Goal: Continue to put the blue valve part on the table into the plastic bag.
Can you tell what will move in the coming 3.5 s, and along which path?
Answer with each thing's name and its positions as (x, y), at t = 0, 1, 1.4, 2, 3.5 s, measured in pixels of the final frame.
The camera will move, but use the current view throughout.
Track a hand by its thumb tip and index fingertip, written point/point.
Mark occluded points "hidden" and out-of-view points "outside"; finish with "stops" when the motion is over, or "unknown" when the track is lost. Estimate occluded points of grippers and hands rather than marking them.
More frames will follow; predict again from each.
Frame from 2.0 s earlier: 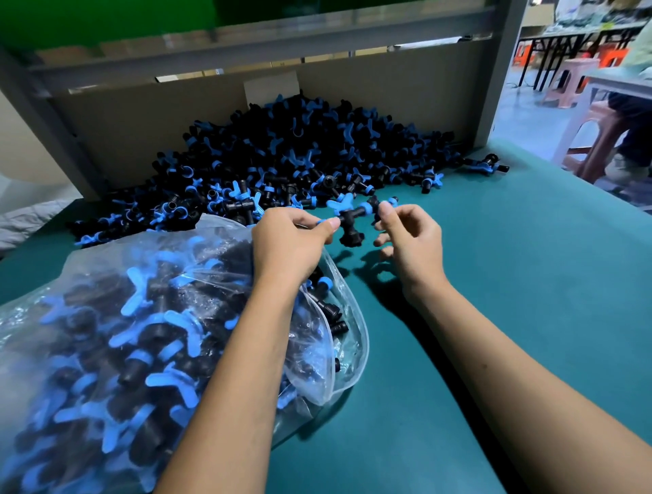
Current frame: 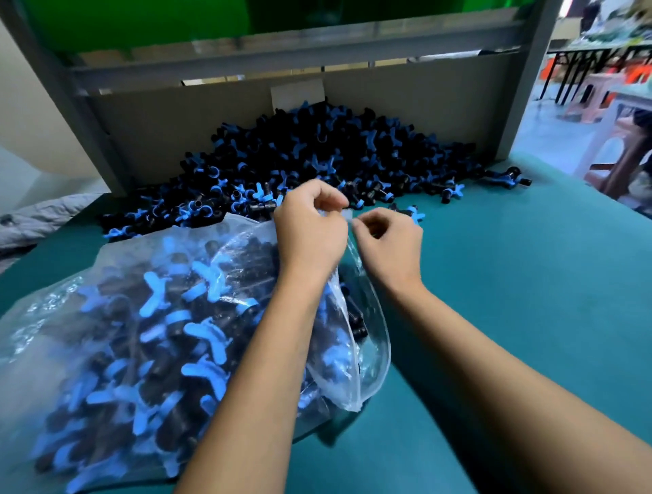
black valve with blue handle: (407, 214) (392, 237) (387, 256) (384, 251) (361, 224)
left hand: (323, 219)/(345, 204) (328, 247)/(348, 240) (365, 224)/(354, 213) (381, 244)/(371, 247) (344, 216)/(342, 223)
right hand: (360, 220)/(356, 223) (388, 239)/(392, 226) (373, 224)/(365, 242) (385, 216)/(391, 239) (361, 237)/(377, 239)

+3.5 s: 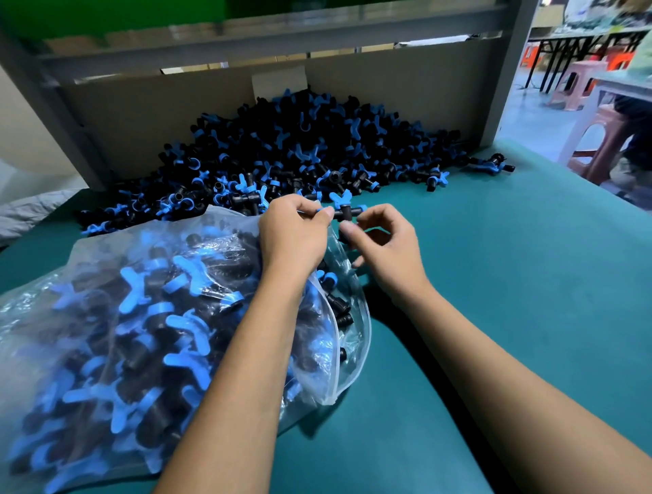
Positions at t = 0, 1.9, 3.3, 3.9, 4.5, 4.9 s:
clear plastic bag of valves: (171, 341) (156, 349) (170, 344) (169, 339) stops
black valve with blue handle: hidden hidden (347, 204) (362, 231) (355, 223) (353, 225)
left hand: (327, 204)/(325, 212) (321, 192)/(344, 169) (311, 227)/(326, 219) (334, 208)/(345, 205) (339, 216)/(340, 213) (345, 220)/(341, 214)
right hand: (344, 225)/(361, 227) (281, 266)/(278, 259) (344, 194)/(350, 195) (372, 223)/(364, 215) (362, 233)/(357, 218) (364, 229)/(366, 222)

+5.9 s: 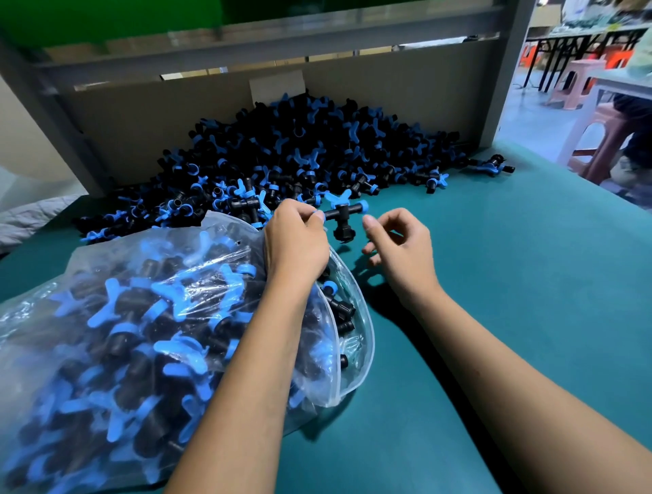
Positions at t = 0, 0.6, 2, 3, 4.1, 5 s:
clear plastic bag of valves: (168, 346) (171, 348) (158, 356) (168, 350) stops
black valve with blue handle: (341, 213) (366, 204) hidden hidden hidden hidden
black valve with blue handle: hidden hidden hidden (326, 210) (349, 217) (371, 220)
black valve with blue handle: hidden hidden hidden (359, 194) (385, 205) (385, 205)
left hand: (313, 206)/(318, 211) (310, 242)/(319, 212) (310, 171)/(311, 191) (317, 239)/(318, 238) (352, 223)/(337, 236) (356, 225)/(341, 242)
right hand: (363, 221)/(376, 233) (379, 223)/(370, 224) (320, 227)/(312, 226) (320, 226)/(325, 213) (368, 215)/(355, 218) (391, 209)/(384, 216)

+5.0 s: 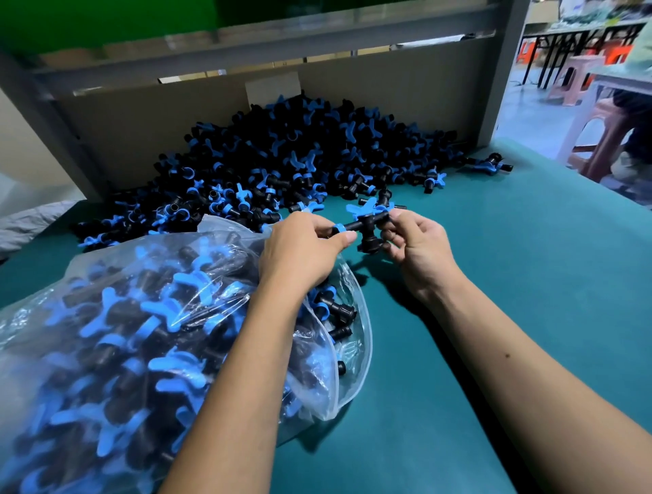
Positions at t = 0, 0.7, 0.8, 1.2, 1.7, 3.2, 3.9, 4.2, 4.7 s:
clear plastic bag of valves: (165, 354) (166, 352) (167, 352) (161, 355) (151, 363) (167, 352) stops
black valve with blue handle: (367, 222) (368, 212) (363, 213) (328, 251) hidden hidden hidden hidden hidden
black valve with blue handle: (383, 204) (383, 204) (383, 204) (383, 204) (383, 204) (370, 229) (359, 230) (369, 225) (366, 217)
left hand: (352, 227)/(337, 244) (325, 255)/(334, 239) (307, 244)/(330, 231) (300, 197)/(315, 164) (311, 190)/(341, 168) (355, 212)/(341, 199) (364, 227)/(343, 227) (361, 222)/(341, 224) (358, 214)/(338, 224)
right hand: (387, 211)/(380, 218) (378, 217)/(362, 232) (374, 214)/(362, 227) (329, 222)/(331, 264) (304, 254)/(286, 253) (391, 219)/(378, 217) (372, 232)/(365, 224) (382, 230)/(379, 222) (393, 213)/(398, 217)

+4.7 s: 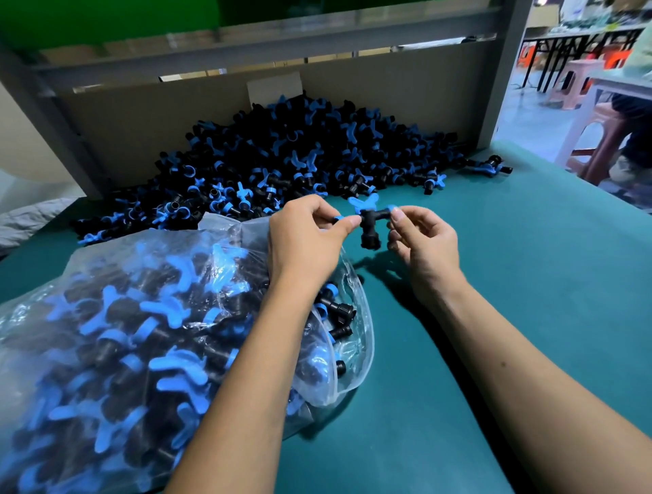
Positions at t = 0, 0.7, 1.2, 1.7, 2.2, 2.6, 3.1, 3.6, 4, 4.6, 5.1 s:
clear plastic bag of valves: (166, 348) (167, 349) (166, 348) (152, 357) (161, 357) (170, 350) (171, 349) (166, 350) stops
black valve with blue handle: (367, 217) (374, 209) (324, 230) hidden hidden hidden hidden hidden hidden hidden hidden
black valve with blue handle: (361, 186) (361, 186) (361, 186) (361, 186) (361, 186) (361, 186) (366, 197) (349, 224) (353, 231) (360, 242) (368, 240)
left hand: (359, 214)/(339, 223) (306, 241)/(311, 205) (298, 192)/(307, 196) (316, 192)/(328, 189) (323, 244)/(329, 234) (318, 254)/(319, 246) (332, 235)/(349, 224) (321, 231)/(335, 222) (321, 225)/(332, 221) (317, 224)/(325, 216) (315, 226)/(324, 219)
right hand: (393, 213)/(398, 217) (384, 221)/(376, 230) (331, 252)/(325, 234) (300, 249)/(287, 269) (368, 235)/(347, 233) (362, 213)/(348, 180) (361, 216)/(378, 203) (333, 233)/(338, 229) (327, 244)/(318, 248) (365, 229)/(372, 239) (374, 243)/(377, 239)

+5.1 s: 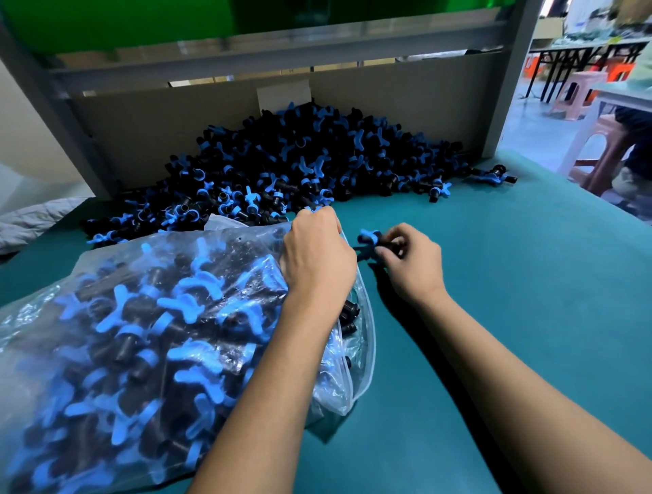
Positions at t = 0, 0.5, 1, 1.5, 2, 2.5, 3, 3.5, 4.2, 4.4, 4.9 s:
clear plastic bag of valves: (176, 350) (179, 349) (179, 349) (179, 349) (179, 349) (179, 349) (179, 350) (167, 358) (185, 338) (191, 332) (195, 328)
black valve with blue handle: (375, 247) (370, 228) (372, 235) (373, 238) (372, 220) (369, 213) (348, 235) hidden hidden hidden hidden
black valve with blue handle: (438, 190) (438, 190) (438, 190) (438, 190) (438, 190) (438, 190) (438, 190) (438, 190) (438, 190) (428, 189) (405, 186)
left hand: (324, 231)/(333, 225) (364, 215)/(352, 229) (371, 223)/(359, 225) (366, 231)/(356, 229) (354, 212)/(344, 220) (371, 212)/(351, 220) (315, 206)/(322, 176) (340, 214)/(371, 191) (337, 241)/(352, 234) (333, 246)/(348, 246) (333, 245)/(354, 244)
right hand: (380, 249)/(383, 245) (379, 231)/(376, 222) (375, 236)/(366, 238) (379, 236)/(373, 240) (382, 223)/(392, 238) (373, 234)/(369, 238) (362, 252)/(356, 238) unknown

